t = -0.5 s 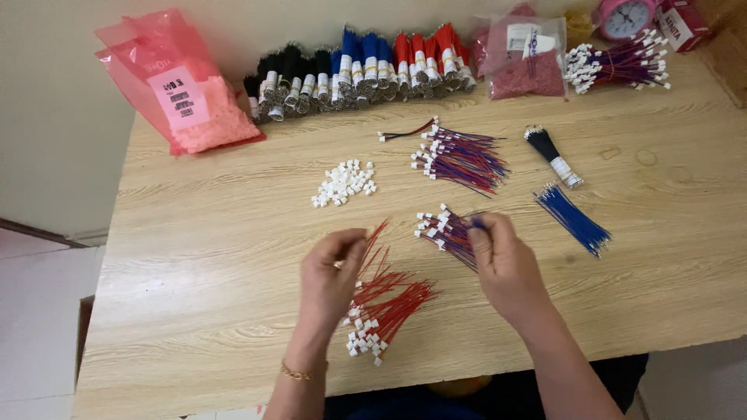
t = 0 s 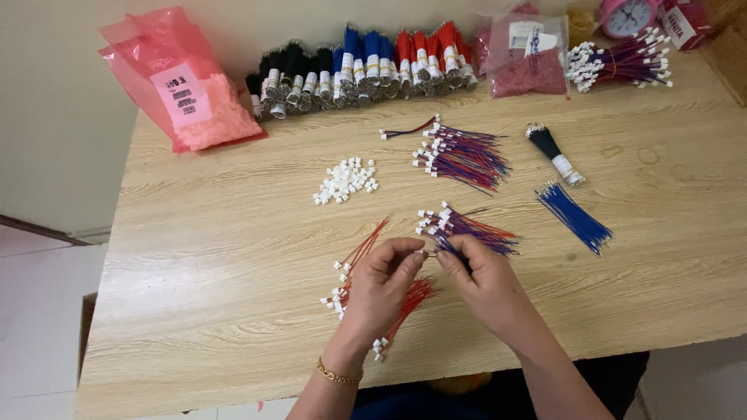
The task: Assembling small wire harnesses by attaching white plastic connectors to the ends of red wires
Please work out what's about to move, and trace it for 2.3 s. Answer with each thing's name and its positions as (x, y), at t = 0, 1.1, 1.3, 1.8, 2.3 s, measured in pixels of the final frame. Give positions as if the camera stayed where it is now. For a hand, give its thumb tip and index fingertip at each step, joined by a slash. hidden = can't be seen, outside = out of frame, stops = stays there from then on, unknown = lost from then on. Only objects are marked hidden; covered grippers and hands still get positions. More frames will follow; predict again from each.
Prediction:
red wire with white connector: (420, 255) (420, 259) (421, 259) (426, 267) (461, 229)
small bunch of blue wires: (448, 247) (446, 255) (446, 257) (446, 265) (466, 218)
left hand: (419, 256)/(422, 244) (412, 257)/(416, 249) (413, 256)/(418, 248) (425, 265)/(430, 260) (336, 271)/(330, 252)
right hand: (440, 252)/(436, 254) (433, 261)/(439, 255) (431, 260)/(440, 255) (434, 266)/(437, 260) (462, 225)/(467, 231)

